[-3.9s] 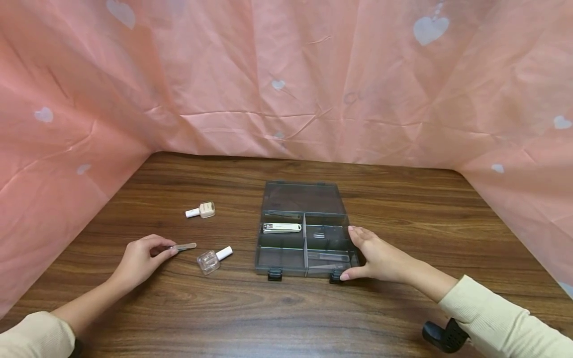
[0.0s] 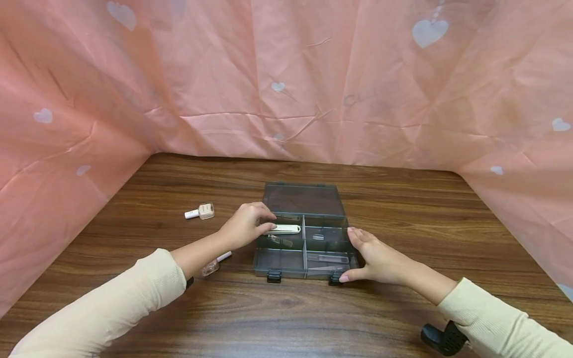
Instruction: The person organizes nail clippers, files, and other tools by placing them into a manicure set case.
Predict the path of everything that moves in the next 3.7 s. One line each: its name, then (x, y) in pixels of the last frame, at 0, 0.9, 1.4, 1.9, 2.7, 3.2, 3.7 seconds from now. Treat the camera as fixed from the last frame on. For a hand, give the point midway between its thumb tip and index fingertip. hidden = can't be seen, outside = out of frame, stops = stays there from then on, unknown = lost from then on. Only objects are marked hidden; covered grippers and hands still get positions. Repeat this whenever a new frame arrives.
clear nail polish bottle with white cap: (214, 264) (214, 264) (214, 264) (212, 260) (212, 260) (216, 248) (232, 241)
left hand: (282, 223) (235, 237) (227, 247) (221, 262) (216, 264) (219, 252) (232, 245)

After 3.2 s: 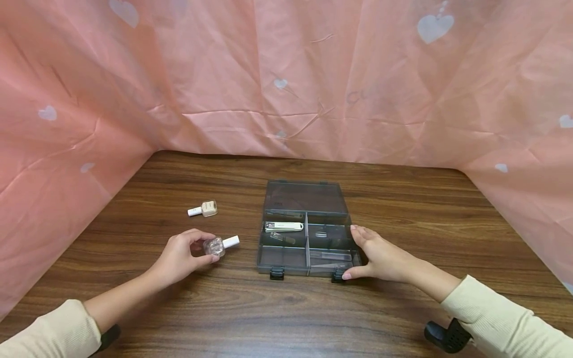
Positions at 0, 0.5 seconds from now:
clear nail polish bottle with white cap: (219, 246) (234, 238)
left hand: (222, 249) (235, 243)

